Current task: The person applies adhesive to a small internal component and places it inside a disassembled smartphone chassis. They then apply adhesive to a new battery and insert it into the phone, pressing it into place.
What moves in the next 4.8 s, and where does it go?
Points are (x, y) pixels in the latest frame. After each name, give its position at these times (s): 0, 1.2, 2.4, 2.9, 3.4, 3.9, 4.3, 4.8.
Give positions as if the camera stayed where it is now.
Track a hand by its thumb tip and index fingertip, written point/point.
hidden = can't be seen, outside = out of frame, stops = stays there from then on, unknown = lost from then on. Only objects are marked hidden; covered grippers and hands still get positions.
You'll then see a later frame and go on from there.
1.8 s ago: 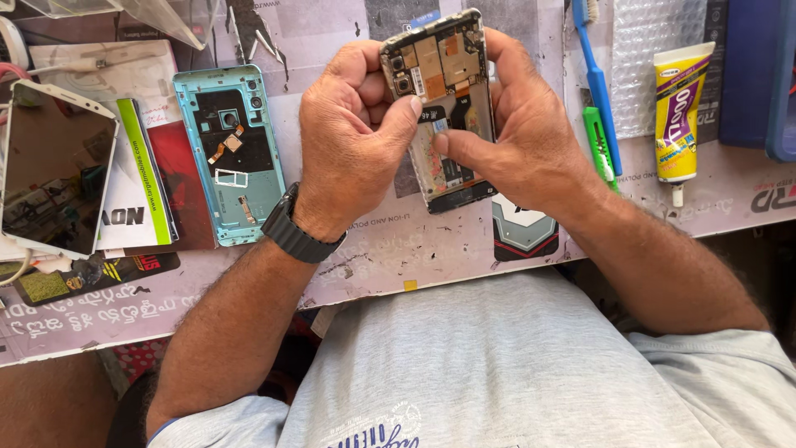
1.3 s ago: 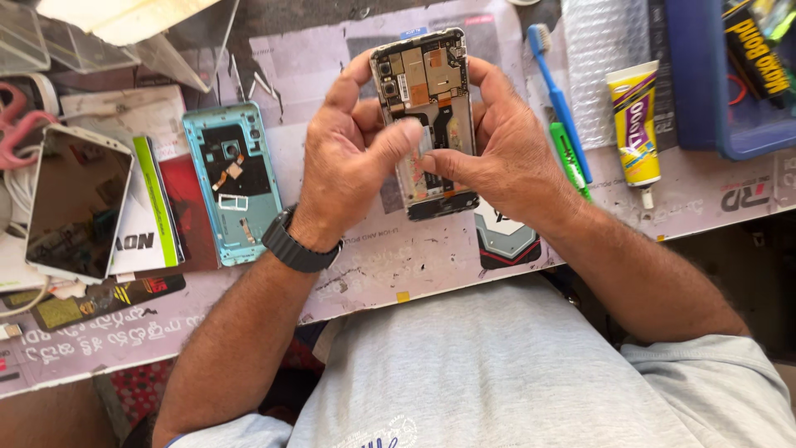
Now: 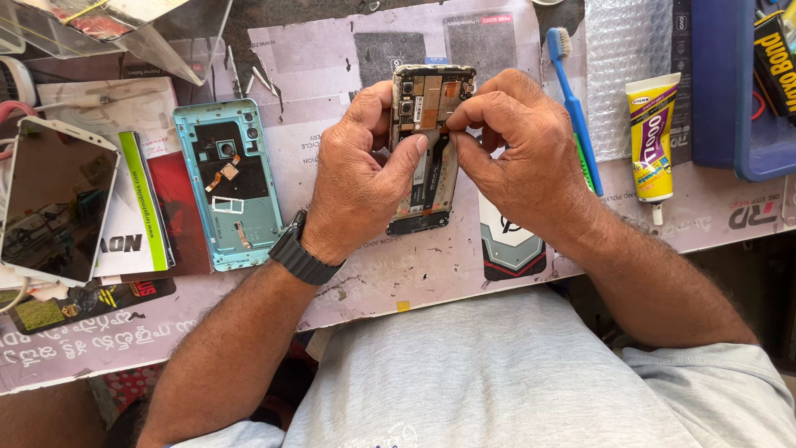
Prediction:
disassembled smartphone chassis: (425, 148) (430, 150) (426, 159) (426, 160) (424, 154) (428, 161) stops
green utility knife: (583, 164) (615, 200) (525, 167) (531, 166) (516, 179) (526, 184) stops
black flex ribbon cable: (433, 171) (428, 171) (417, 186) (418, 187) (422, 179) (418, 189) (419, 188) (433, 227)
left hand: (422, 137)/(411, 87) (415, 137)/(411, 99) (423, 148)/(424, 113) (423, 151)/(424, 114) (422, 140)/(416, 101) (425, 151)/(426, 112) (424, 152)/(426, 114) (428, 157)/(435, 118)
right hand: (455, 135)/(456, 125) (601, 212)/(612, 189) (541, 186)/(539, 158) (554, 186)/(544, 166) (531, 205)/(531, 177) (543, 208)/(541, 179) (544, 206)/(544, 178) (549, 208)/(536, 182)

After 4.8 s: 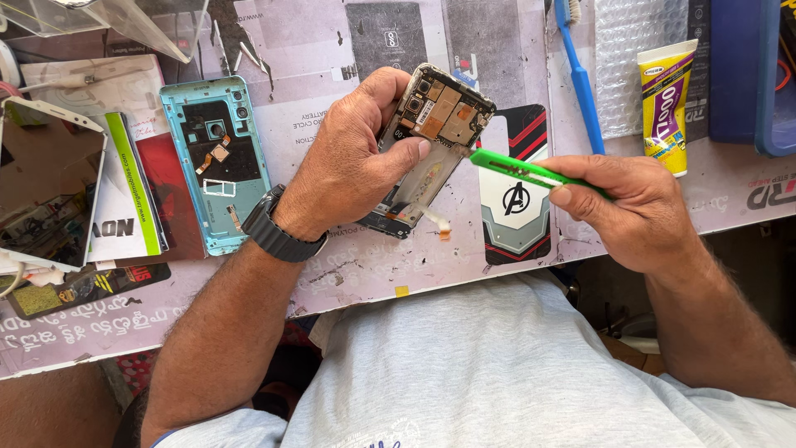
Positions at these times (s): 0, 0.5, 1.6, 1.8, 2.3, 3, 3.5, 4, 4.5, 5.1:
green utility knife: (532, 173) (561, 175) (535, 181) stops
yellow T-7000 glue tube: (665, 109) (665, 109) (594, 171) (629, 162) (646, 149) (684, 124) (740, 137) (696, 190) (628, 151) (572, 162)
small white glue cap: hidden hidden (541, 275) (533, 259) (548, 215) (590, 127) (575, 109) (592, 121) stops
black flex ribbon cable: (430, 217) (414, 171) (410, 169) hidden hidden hidden hidden hidden hidden (386, 217)
left hand: (425, 143)/(431, 101) (417, 131)/(415, 83) (392, 130)/(398, 95) (409, 156)/(443, 118) (537, 216)/(537, 198) (613, 136)/(553, 135) (567, 91)/(564, 95) (499, 91)/(518, 67) (432, 192)/(442, 133) (371, 225)/(382, 227)
right hand: (554, 196)/(541, 169) (584, 203)/(593, 178) (571, 205)/(555, 193) (601, 183)/(583, 182) (617, 164)/(604, 151) (666, 120)/(643, 102) (744, 126)/(711, 111) (684, 186)/(660, 178) (604, 146)/(590, 132) (541, 171)/(538, 151)

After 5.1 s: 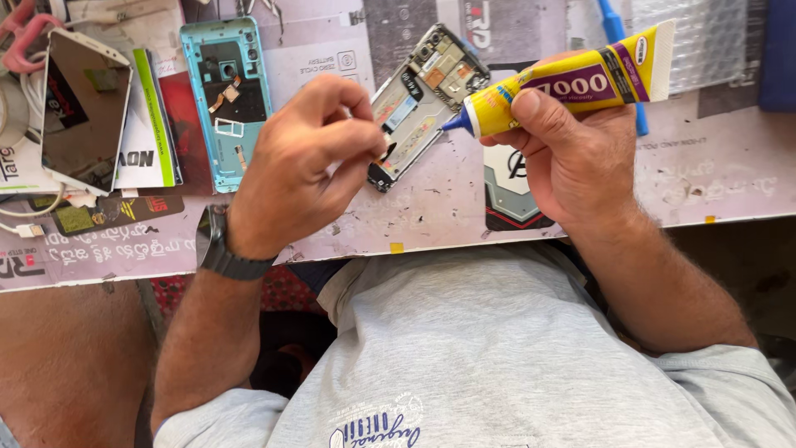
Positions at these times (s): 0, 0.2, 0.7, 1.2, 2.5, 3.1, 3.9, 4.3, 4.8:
yellow T-7000 glue tube: (566, 87) (539, 95) (483, 114) (467, 128) (463, 133) (469, 126) (479, 114) (481, 111) (484, 108)
black flex ribbon cable: (386, 149) (368, 154) (362, 163) stops
left hand: (368, 151)/(376, 149) (337, 172)/(346, 165) (338, 183)/(340, 174) (340, 180)/(345, 173) (345, 184)/(350, 175) (344, 181)/(347, 175) (339, 186)/(342, 180) stops
right hand: (534, 98)/(534, 81) (502, 113)/(505, 98) (441, 129)/(453, 116) (423, 142)/(434, 123) (421, 143)/(433, 121) (433, 134)/(444, 118) (437, 125)/(451, 114) (441, 123)/(450, 114) (442, 120)/(452, 108)

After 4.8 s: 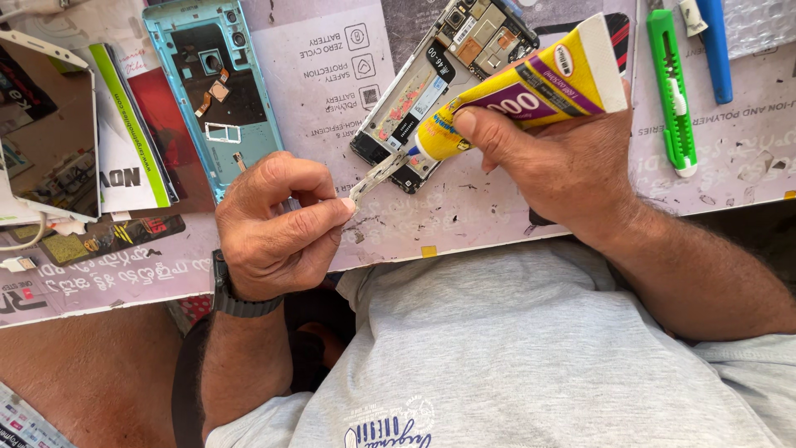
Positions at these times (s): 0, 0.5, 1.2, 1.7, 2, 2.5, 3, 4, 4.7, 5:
yellow T-7000 glue tube: (522, 100) (498, 124) (477, 140) (761, 61) outside outside outside (749, 127) (737, 128) (735, 134)
small white glue cap: (693, 16) (693, 16) (693, 16) (693, 16) (693, 16) hidden hidden (649, 238) (640, 240) (630, 234)
black flex ribbon cable: (376, 177) (367, 184) (358, 193) hidden hidden hidden hidden hidden hidden hidden
left hand: (346, 208)/(348, 206) (345, 201)/(349, 203) (341, 201)/(354, 203) (328, 189)/(339, 186) (482, 211)/(535, 195) outside outside (700, 288)/(661, 254) (703, 293)/(664, 259) (698, 288)/(655, 257)
right hand: (468, 118)/(480, 99) (442, 140)/(456, 120) (422, 158)/(437, 138) (758, 65)/(753, 41) outside outside outside (748, 125)/(700, 105) stops

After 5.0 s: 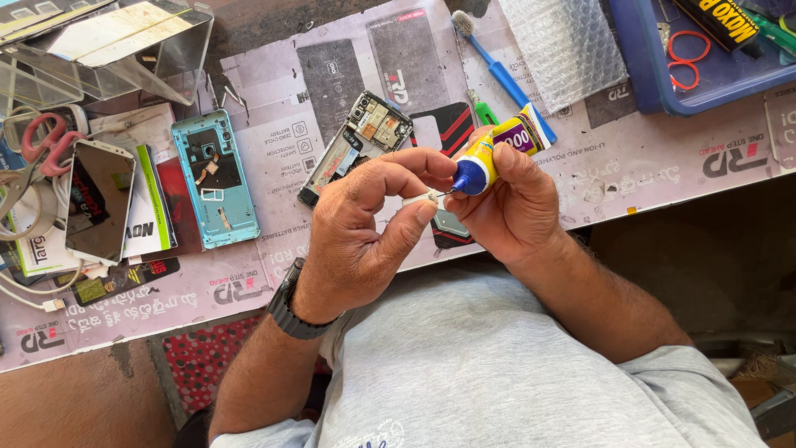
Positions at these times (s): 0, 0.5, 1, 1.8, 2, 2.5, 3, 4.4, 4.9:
disassembled smartphone chassis: (357, 152) (357, 152) (357, 152) (357, 152) (357, 152) (357, 152) (362, 157) (382, 127) (359, 97)
yellow T-7000 glue tube: (501, 148) (502, 150) (535, 150) (534, 153) (534, 151) (577, 75) (557, 85) stops
small white glue cap: (424, 198) (424, 201) (414, 202) (432, 182) (461, 172) (538, 147) (622, 120) stops
black flex ribbon cable: hidden hidden hidden hidden hidden hidden (352, 173) hidden (359, 130)
left hand: (434, 206)/(429, 203) (434, 208)/(426, 206) (425, 209)/(416, 207) (445, 179)/(427, 177) (441, 179)/(435, 183) (388, 202)/(350, 138) (328, 221)/(300, 161) (354, 179)/(368, 149) (341, 139)/(350, 115)
right hand: (509, 146)/(481, 140) (508, 150)/(483, 144) (520, 164)/(509, 146) (502, 164)/(514, 138) (496, 165)/(512, 140) (527, 115)/(568, 49) (422, 125)/(407, 92) (372, 116)/(357, 37) (367, 177)/(360, 102)

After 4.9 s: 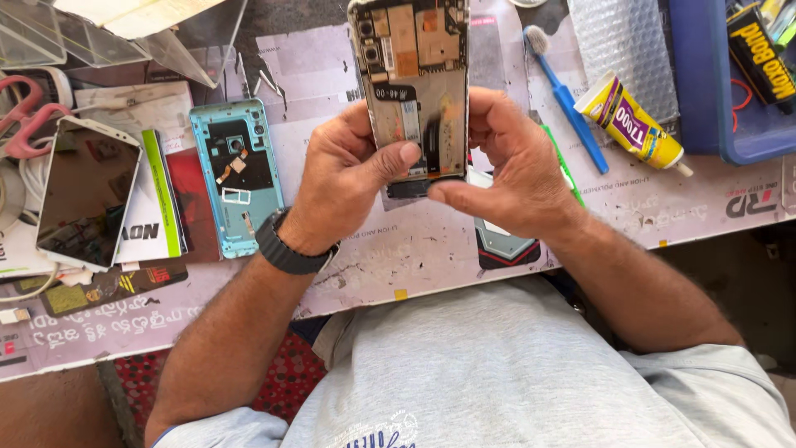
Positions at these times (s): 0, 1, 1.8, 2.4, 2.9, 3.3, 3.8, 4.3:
disassembled smartphone chassis: (415, 95) (411, 88) (416, 119) (415, 129) (401, 135) (411, 130) (411, 123) (406, 115)
black flex ribbon cable: (433, 141) (431, 115) (433, 156) (428, 161) (411, 170) (422, 154) (433, 167) (444, 195)
left hand: (414, 149)/(420, 120) (406, 137)/(412, 82) (418, 142)/(422, 114) (423, 156)/(420, 104) (411, 133)/(410, 101) (410, 156)/(412, 89) (404, 155)/(407, 87) (400, 152)/(404, 85)
right hand: (437, 195)/(446, 111) (436, 162)/(437, 98) (434, 140)/(436, 117) (434, 135)/(434, 103) (427, 130)/(450, 66) (436, 128)/(441, 105) (452, 184)/(447, 181) (453, 234)/(453, 230)

